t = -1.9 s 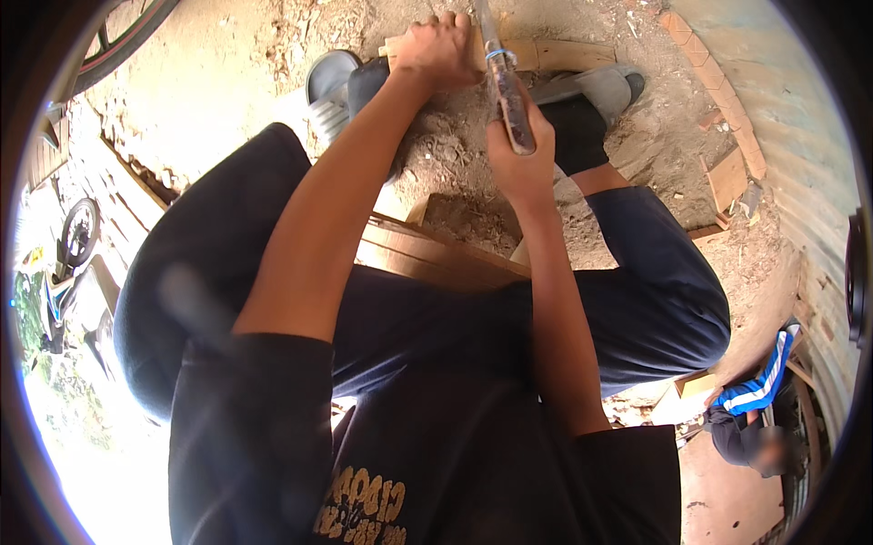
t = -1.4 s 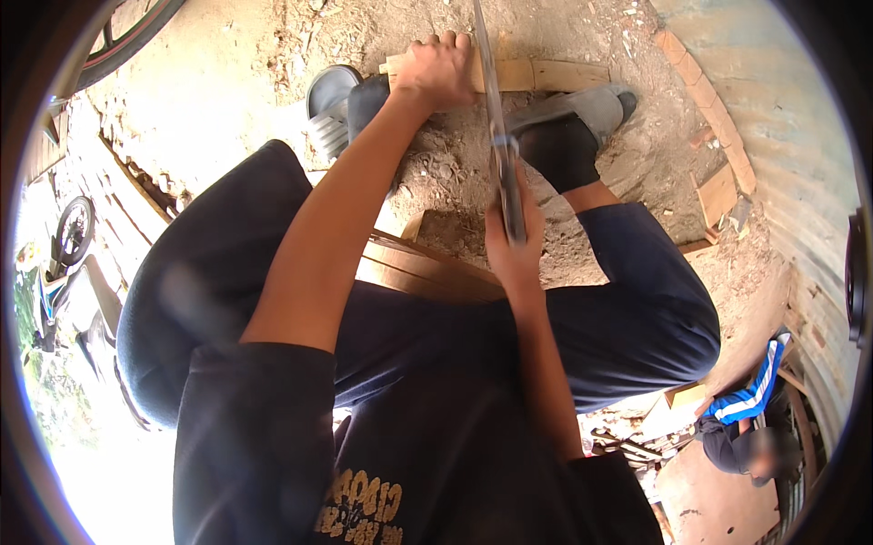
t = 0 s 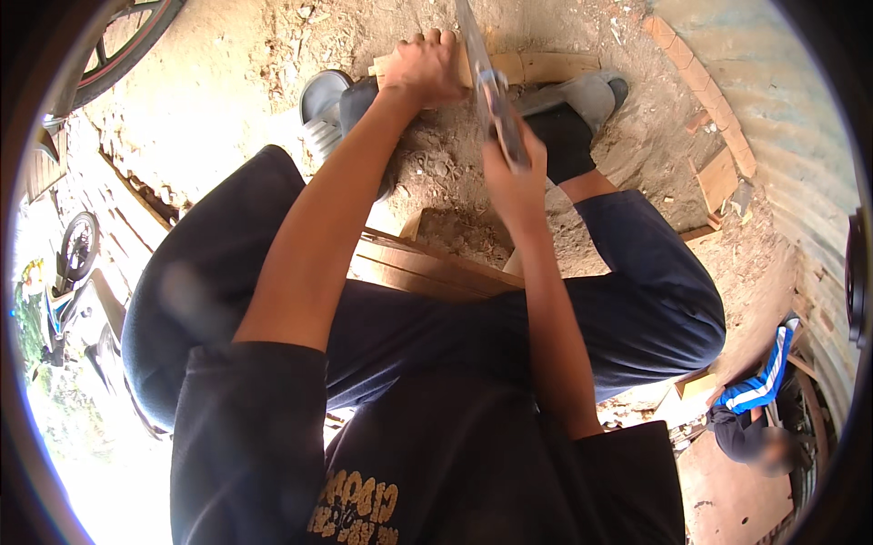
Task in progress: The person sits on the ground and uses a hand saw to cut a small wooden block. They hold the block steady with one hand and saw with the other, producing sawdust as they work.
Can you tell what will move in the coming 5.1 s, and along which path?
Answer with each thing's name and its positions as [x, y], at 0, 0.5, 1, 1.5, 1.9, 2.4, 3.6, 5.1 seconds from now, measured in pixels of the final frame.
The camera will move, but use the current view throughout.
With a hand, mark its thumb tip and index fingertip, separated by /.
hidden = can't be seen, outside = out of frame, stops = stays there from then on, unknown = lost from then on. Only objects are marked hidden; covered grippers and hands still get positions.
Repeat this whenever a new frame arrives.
hand saw: [484, 71] [489, 109] [478, 57] [484, 78] [482, 90] [484, 96] [477, 53] [481, 52]
right hand: [490, 155]/[499, 108] [488, 175]/[497, 127] [482, 138]/[495, 86] [492, 155]/[500, 105] [490, 162]/[501, 111] [493, 170]/[502, 119] [486, 137]/[492, 96] [485, 142]/[494, 92]

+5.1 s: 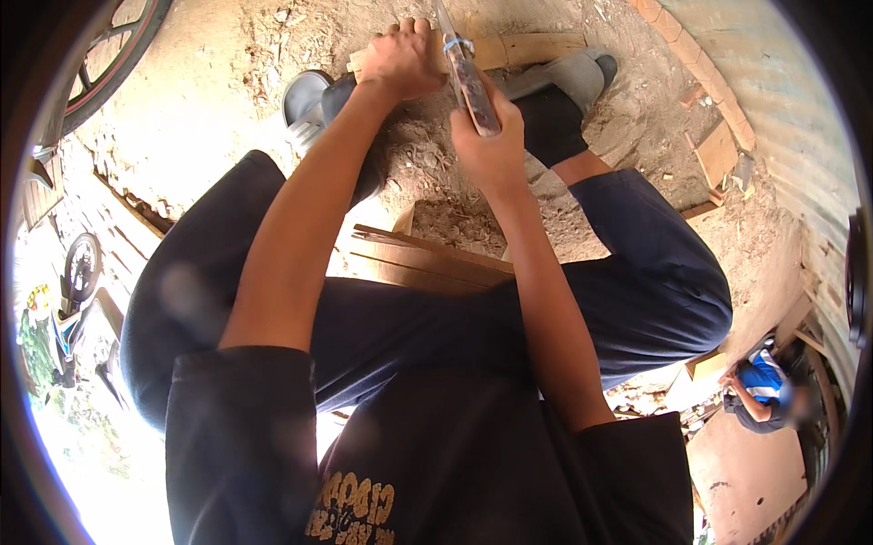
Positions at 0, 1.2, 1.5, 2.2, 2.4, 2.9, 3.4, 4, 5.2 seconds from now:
hand saw: [454, 44] [456, 66] [454, 53] [457, 78] [464, 94] [459, 88] [452, 44] [453, 85] [451, 68]
right hand: [467, 135]/[472, 83] [468, 151]/[476, 100] [470, 142]/[473, 99] [471, 160]/[477, 107] [478, 170]/[484, 116] [475, 164]/[484, 113] [467, 138]/[475, 88] [470, 152]/[476, 107] [472, 162]/[474, 107]

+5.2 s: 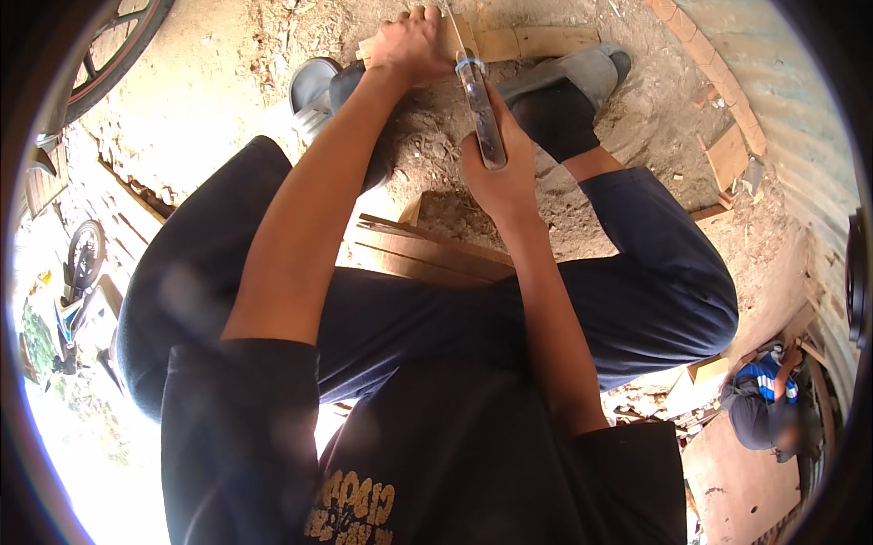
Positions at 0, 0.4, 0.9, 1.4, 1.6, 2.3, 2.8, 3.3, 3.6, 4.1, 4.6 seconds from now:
hand saw: [465, 57] [467, 48] [475, 91] [472, 91] [471, 55] [469, 49] [479, 107] [473, 78] [479, 103] [476, 74] [469, 71]
right hand: [483, 153]/[487, 98] [483, 147]/[489, 92] [486, 175]/[497, 122] [476, 167]/[488, 118] [485, 135]/[490, 87] [483, 143]/[491, 91] [484, 175]/[498, 124] [481, 166]/[492, 112] [490, 193]/[502, 140] [483, 173]/[497, 118] [483, 169]/[494, 114]

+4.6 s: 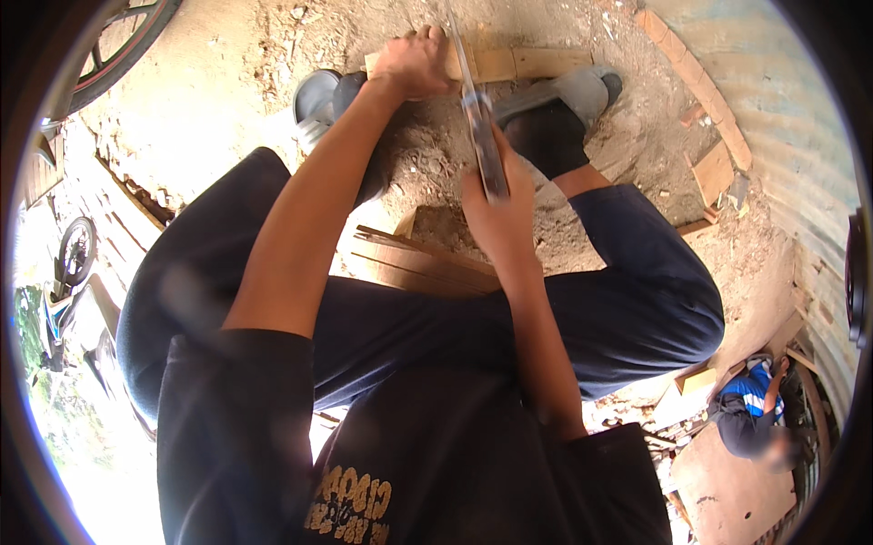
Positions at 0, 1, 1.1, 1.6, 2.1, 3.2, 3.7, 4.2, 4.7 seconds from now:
hand saw: [471, 90] [479, 112] [472, 81] [454, 57] stops
small wooden block: [426, 63] [425, 60] [429, 59] [426, 59] [430, 55] [429, 55] [433, 53] [436, 58] [425, 94]
left hand: [450, 73]/[432, 41] [449, 74]/[430, 40] [452, 75]/[434, 41] [450, 74]/[431, 38] [444, 74]/[428, 32] [441, 74]/[431, 30] [448, 77]/[435, 25] [453, 90]/[443, 33] [447, 112]/[450, 98]
right hand: [480, 184]/[491, 132] [486, 202]/[496, 153] [481, 176]/[488, 127] [457, 149]/[477, 101] [464, 152]/[485, 106] [462, 156]/[484, 109] [465, 154]/[485, 108] [466, 156]/[478, 115] [445, 177]/[469, 139]

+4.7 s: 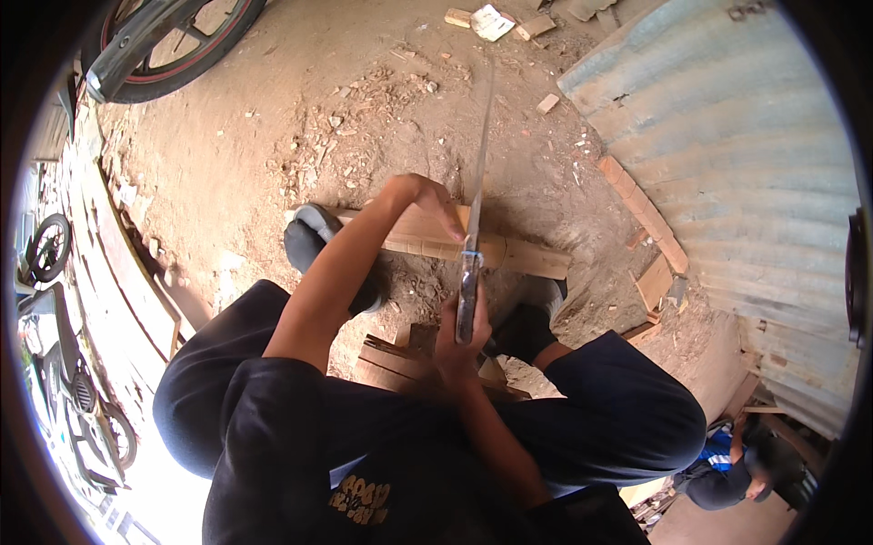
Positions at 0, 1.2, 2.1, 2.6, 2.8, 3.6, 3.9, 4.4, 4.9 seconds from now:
hand saw: [476, 211] [529, 190] [461, 155] [453, 182] stops
small wooden block: [434, 228] [396, 219] [394, 222] [394, 206] [389, 199] [391, 193] [392, 200] [394, 215] [396, 209]
left hand: [453, 247]/[450, 233] [407, 234]/[419, 194] [405, 229]/[414, 207] [403, 217]/[413, 177] [406, 210]/[404, 168] [403, 206]/[398, 169] [406, 215]/[403, 175] [406, 229]/[402, 196] [411, 222]/[404, 199]
right hand: [453, 301]/[475, 273] [471, 257]/[497, 231] [458, 237]/[478, 206] [451, 355]/[461, 286] [702, 480]/[698, 471] [528, 384]/[526, 382] [517, 368]/[515, 371] [501, 320]/[503, 326] [498, 335]/[502, 341]

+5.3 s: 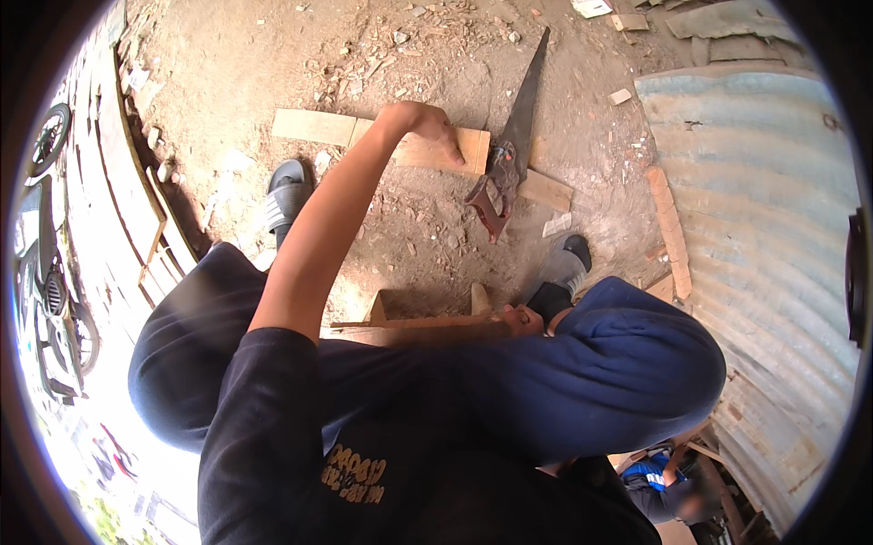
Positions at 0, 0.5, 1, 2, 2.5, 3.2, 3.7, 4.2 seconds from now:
hand saw: [513, 140] [513, 140] [513, 140] [513, 140] [519, 130] [551, 123] [558, 129] [535, 129]
left hand: [458, 168]/[448, 146] [454, 164]/[445, 129] [437, 167]/[468, 116] [419, 166]/[452, 96] [359, 152]/[358, 119] [346, 154]/[338, 112] [380, 157]/[371, 122] [370, 164]/[372, 127]
right hand: [501, 311]/[504, 316] [511, 320]/[510, 321] [643, 394]/[643, 384] [470, 283]/[477, 270] [472, 210]/[488, 184] [543, 162]/[539, 174] [551, 169]/[539, 174] [509, 165]/[507, 178]

